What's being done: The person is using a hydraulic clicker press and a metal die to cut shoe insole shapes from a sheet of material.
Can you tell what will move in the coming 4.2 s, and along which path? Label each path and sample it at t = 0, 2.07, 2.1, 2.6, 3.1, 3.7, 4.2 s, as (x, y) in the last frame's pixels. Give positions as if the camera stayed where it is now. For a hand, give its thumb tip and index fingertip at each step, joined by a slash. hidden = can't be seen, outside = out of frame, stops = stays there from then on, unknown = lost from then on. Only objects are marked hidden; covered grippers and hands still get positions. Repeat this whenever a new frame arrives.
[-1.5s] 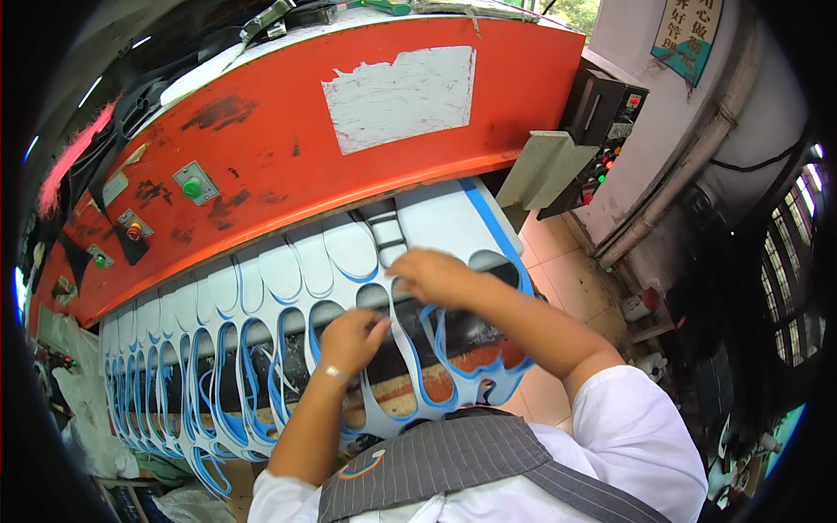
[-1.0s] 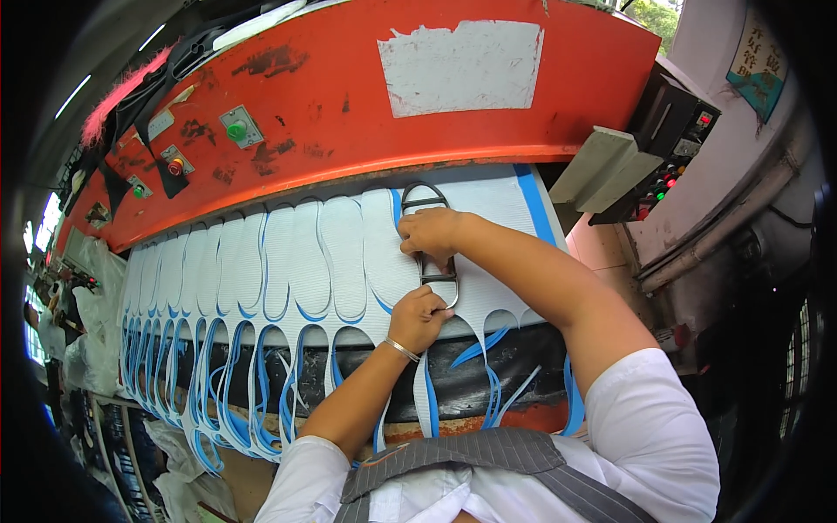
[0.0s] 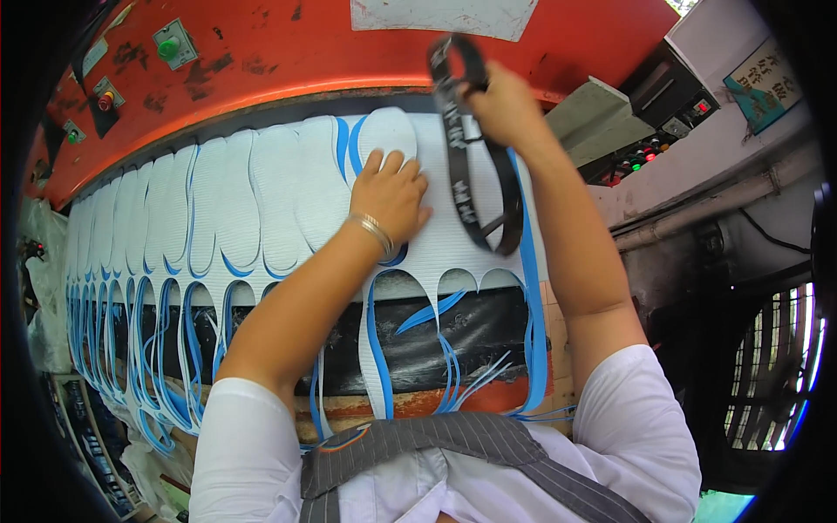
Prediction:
sole-shaped metal cutting die: (475, 144) hidden hidden hidden (447, 109) (454, 133) (447, 149)
white and blue foam sheet: (288, 261) (288, 261) (288, 261) (208, 263) (279, 181) (348, 172) (348, 172)
left hand: (419, 201)/(411, 182) (73, 207)/(70, 195) (82, 209)/(79, 197) (320, 274)/(314, 268) (352, 259)/(329, 262) (455, 214)/(450, 211) (454, 224)/(448, 213)
right hand: (454, 87)/(469, 83) (166, 143)/(183, 121) (183, 155)/(203, 134) (317, 322)/(341, 271) (407, 250)/(403, 222) (464, 220)/(468, 213) (443, 168)/(402, 151)

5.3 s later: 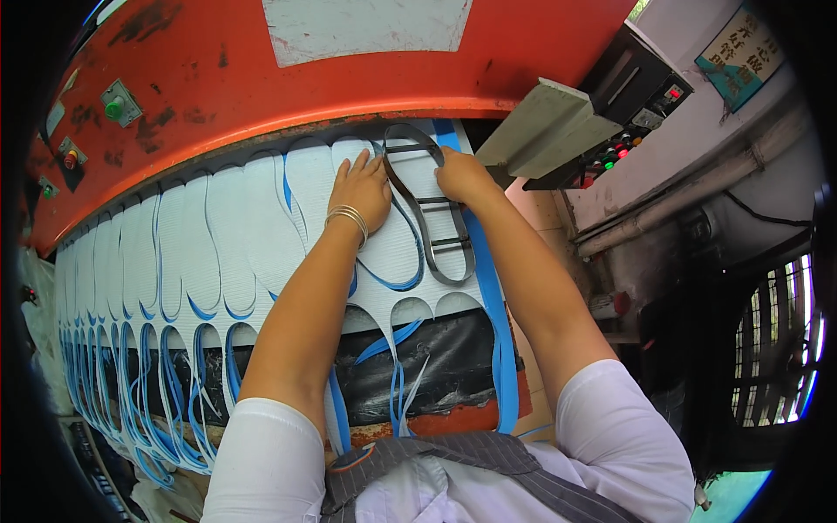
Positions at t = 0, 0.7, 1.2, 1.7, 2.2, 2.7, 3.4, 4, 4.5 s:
sole-shaped metal cutting die: (429, 203) (430, 211) (410, 214) hidden hidden hidden (433, 204) (444, 232) (447, 237)
white and blue foam sheet: (262, 301) (262, 301) (210, 314) (169, 292) (169, 292) (165, 301) (218, 400) stops
left hand: (383, 181)/(382, 160) (381, 183)/(383, 159) (354, 198)/(348, 175) (52, 238)/(45, 242) (77, 240)/(81, 232) (246, 318)/(236, 294) (419, 308)/(411, 296) (453, 333)/(453, 329) (457, 341)/(465, 334)
right hand: (441, 172)/(447, 157) (445, 298)/(449, 239) (439, 281)/(447, 197) (108, 230)/(109, 176) (94, 218)/(98, 179) (145, 327)/(150, 299) (444, 279)/(449, 269) (464, 339)/(476, 329) (479, 341)/(482, 336)

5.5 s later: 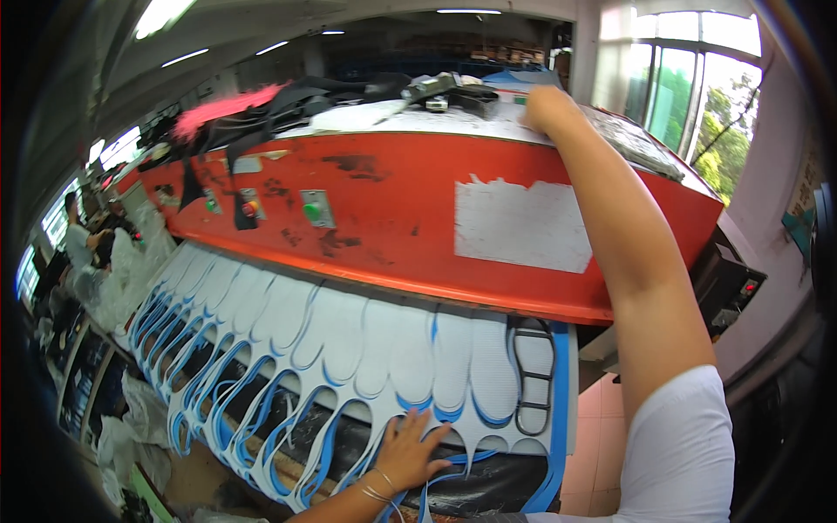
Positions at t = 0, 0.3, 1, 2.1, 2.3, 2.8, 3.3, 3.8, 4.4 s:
green and yellow hammer: (523, 101) (584, 93) (628, 423) (541, 470) (605, 422) (653, 425) (657, 440) (602, 429) (555, 138)
left hand: (449, 459)/(445, 425) (432, 457)/(426, 425) (422, 449)/(415, 413) (426, 452)/(426, 417) (421, 446)/(420, 413) (421, 452)/(422, 423) (420, 452)/(421, 423) (424, 451)/(423, 423) (415, 444)/(418, 428)
right hand: (528, 109)/(538, 105) (598, 89)/(597, 101) (579, 502)/(573, 495) (535, 508)/(540, 514) (554, 489)/(562, 492) (576, 479)/(580, 485) (582, 489)/(587, 491) (572, 482)/(576, 480) (552, 262)/(554, 259)

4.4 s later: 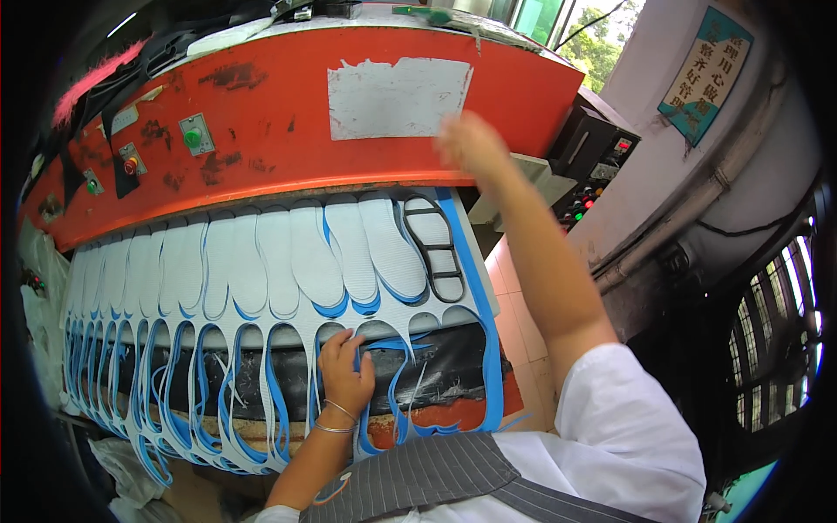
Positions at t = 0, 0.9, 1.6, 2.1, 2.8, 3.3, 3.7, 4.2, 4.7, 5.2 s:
sole-shaped metal cutting die: (434, 247) (386, 318) (356, 378) stops
stack of cut white and blue insoles: hidden (380, 310) (137, 363) (349, 231) (336, 267) (355, 223) (310, 174) (273, 242) (216, 284) (219, 234)
left hand: (366, 358)/(361, 338) (368, 295)/(384, 295) (121, 346)/(124, 331) (364, 244)/(365, 250) (340, 278)/(349, 260) (345, 194)/(341, 190) (298, 135)/(291, 122) (281, 257)/(314, 248) (213, 296)/(218, 279) (199, 207)/(219, 200)
right hand: (440, 125)/(439, 126) (425, 386)/(403, 336) (384, 384)/(380, 354) (398, 218)/(395, 244) (386, 205)/(411, 194) (364, 230)/(370, 230) (380, 218)/(370, 220) (349, 209)/(349, 236) (281, 217)/(306, 226) (276, 219)/(294, 217)

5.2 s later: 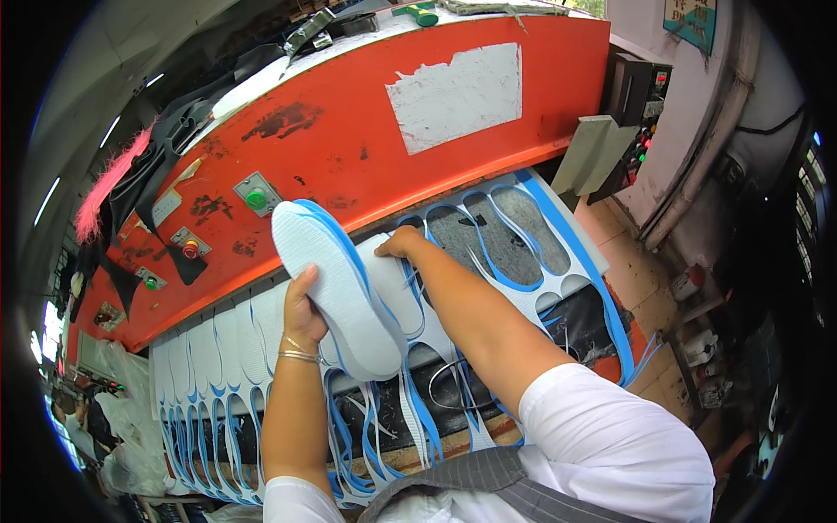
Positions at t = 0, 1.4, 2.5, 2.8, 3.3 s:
stack of cut white and blue insoles: (340, 288) (312, 305) (286, 310) (185, 310) (233, 330)
left hand: (311, 267)/(326, 255) (321, 327)/(356, 303) (277, 292)/(287, 276) (194, 351)/(166, 289) (235, 358)/(258, 340)
right hand: (379, 254)/(394, 248) (366, 256)/(368, 271) (330, 266)/(311, 273) (304, 280)/(332, 254) (268, 282)/(273, 303)

